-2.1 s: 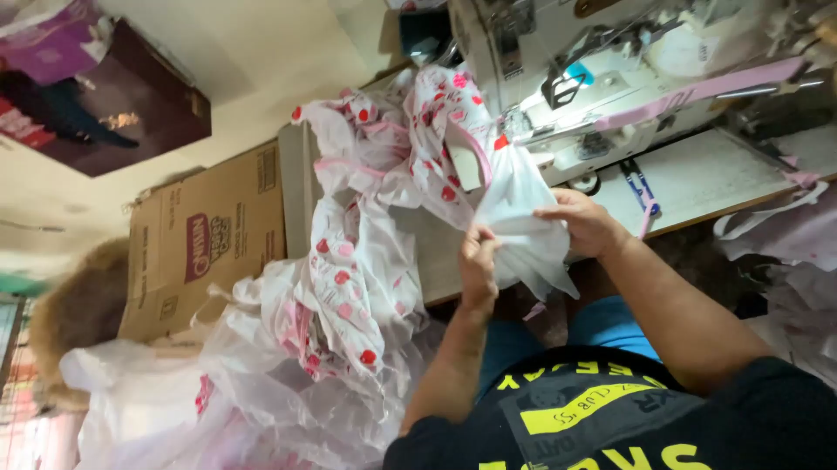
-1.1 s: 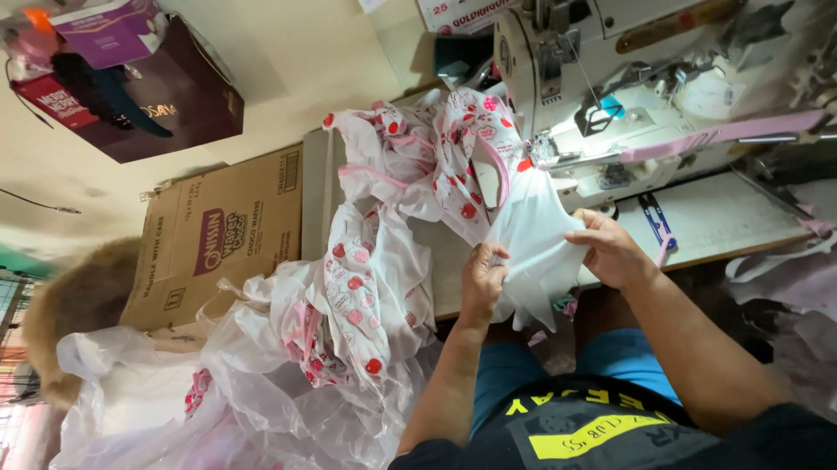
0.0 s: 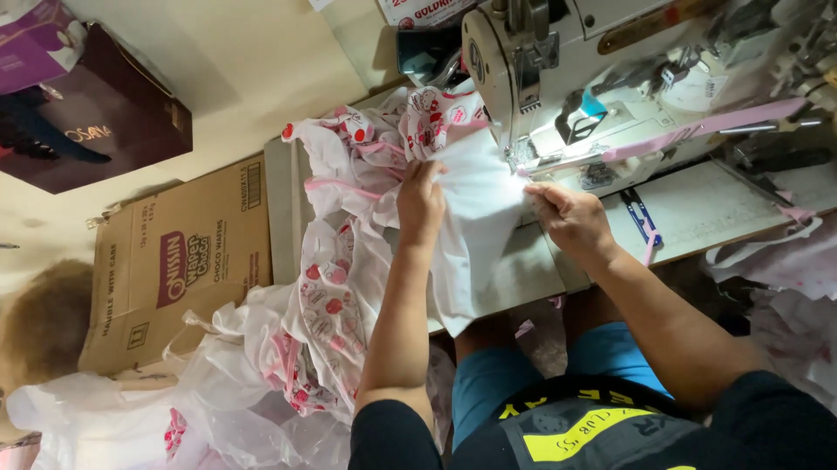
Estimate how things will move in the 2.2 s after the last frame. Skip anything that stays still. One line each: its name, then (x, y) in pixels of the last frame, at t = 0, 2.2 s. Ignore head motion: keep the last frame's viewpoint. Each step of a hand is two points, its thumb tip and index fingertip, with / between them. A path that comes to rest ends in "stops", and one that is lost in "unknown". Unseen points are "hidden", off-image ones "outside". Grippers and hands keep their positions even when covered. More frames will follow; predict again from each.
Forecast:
white garment with red apple print: (468, 196) (485, 156)
right hand: (537, 195)/(526, 188) (588, 269)/(591, 222)

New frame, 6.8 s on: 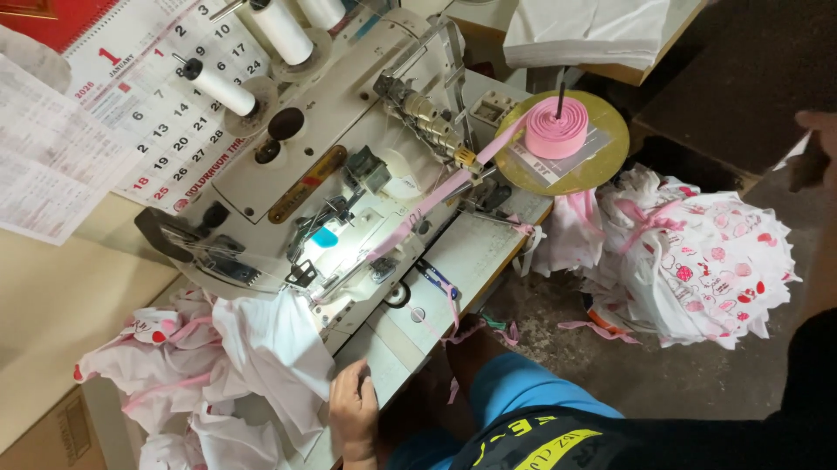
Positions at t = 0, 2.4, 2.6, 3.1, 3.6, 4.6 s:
white garment with red apple print: (268, 346) (228, 303) (183, 290) stops
white garment with red apple print: hidden hidden outside (231, 465) (366, 427) (304, 374)
left hand: (363, 381)/(367, 363) (247, 347)/(234, 326) (163, 454)/(161, 432) (241, 460)/(246, 461) outside (223, 316)/(226, 311)
right hand: (784, 111)/(791, 127) (533, 305)/(525, 303) (487, 350)/(482, 349) (422, 406)/(411, 402) (366, 399)/(355, 362) (374, 379)/(359, 377)

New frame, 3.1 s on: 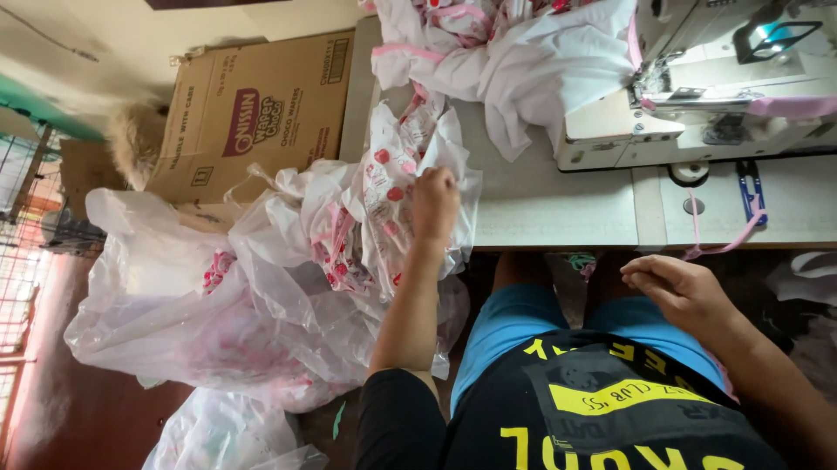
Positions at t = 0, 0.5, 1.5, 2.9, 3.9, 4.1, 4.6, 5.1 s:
white garment with red apple print: (442, 183) (634, 251) (579, 165) (595, 166) (605, 128) (611, 128) (618, 121) (629, 145)
left hand: (449, 186)/(454, 190) (581, 295)/(586, 269) (569, 50)/(575, 47) (629, 118)/(631, 81) (619, 206)/(631, 193) (621, 206)/(630, 202) (625, 244)/(643, 228) (615, 248)/(630, 249)
right hand: (637, 283)/(624, 270) (614, 233)/(636, 196) (626, 224)/(614, 211) (667, 193)/(664, 203) (649, 210)/(631, 204) (681, 224)/(664, 230) (651, 195)/(656, 186) (695, 250)/(670, 226)

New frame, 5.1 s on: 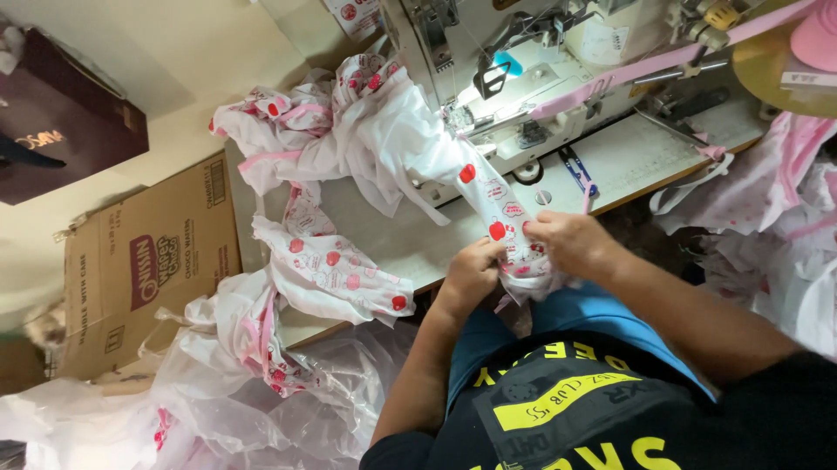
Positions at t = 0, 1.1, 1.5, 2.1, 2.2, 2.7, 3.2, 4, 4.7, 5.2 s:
white garment with red apple print: (464, 180) (449, 202) (432, 182) (402, 140) (396, 126) (393, 120) (429, 187) (387, 230) (429, 231) (436, 205)
left hand: (495, 264)/(505, 261) (421, 214)/(430, 206) (414, 132)/(413, 121) (443, 152)/(437, 129) (435, 141)/(432, 120) (399, 113)/(402, 94) (448, 189)/(441, 162) (403, 300)/(402, 285) (445, 176)/(444, 156) (444, 160)/(442, 146)
right hand: (552, 242)/(525, 230) (498, 204)/(496, 215) (487, 184)/(485, 196) (478, 178)/(469, 163) (473, 169)/(463, 164) (475, 176)/(462, 149) (454, 233)/(446, 233) (418, 216)/(429, 216) (494, 222)/(493, 230) (518, 189)/(522, 198)

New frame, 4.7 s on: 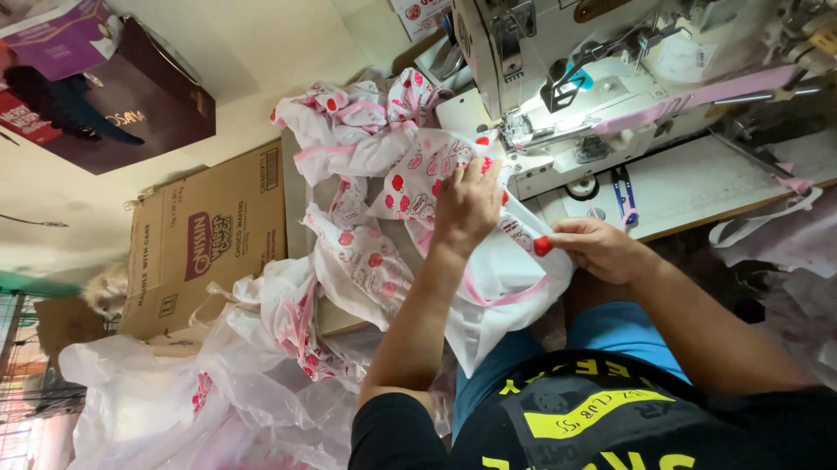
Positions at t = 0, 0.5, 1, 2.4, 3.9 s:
white garment with red apple print: (477, 235) (489, 208) (492, 198) (476, 170) (424, 112)
white garment with red apple print: (358, 261) (358, 261) (358, 261) (358, 261) (325, 258)
left hand: (500, 182)/(501, 162) (502, 166)/(501, 151) (527, 215)/(526, 190) (474, 240)/(487, 228) (339, 259)/(336, 253)
right hand: (547, 234)/(545, 242) (573, 202)/(577, 212) (568, 206)/(569, 214) (551, 199)/(543, 178) (340, 257)/(363, 245)

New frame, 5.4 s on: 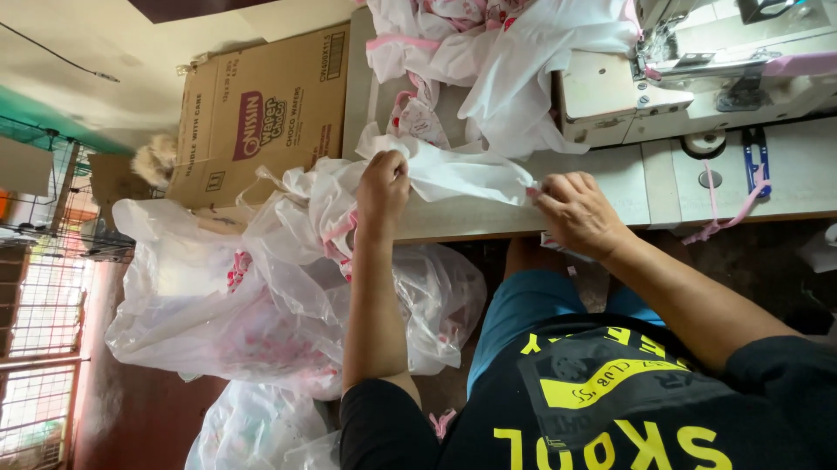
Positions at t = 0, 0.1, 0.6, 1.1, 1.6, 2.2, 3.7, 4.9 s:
white garment with red apple print: (458, 176) (463, 173) (552, 183) (545, 188) (563, 160) (575, 148) (620, 138) (594, 133)
left hand: (403, 176)/(404, 177) (411, 157)/(413, 159) (503, 134)/(506, 141) (528, 150)/(543, 142) (588, 87)/(604, 70) (650, 109)/(651, 79) (605, 221)/(614, 224) (601, 80)/(586, 77)
right hand: (544, 208)/(540, 204) (529, 224)/(536, 206) (619, 221)/(613, 210) (604, 236)/(595, 215) (618, 198)/(623, 154) (661, 204)/(654, 214) (716, 218)/(720, 216) (647, 144)/(641, 162)

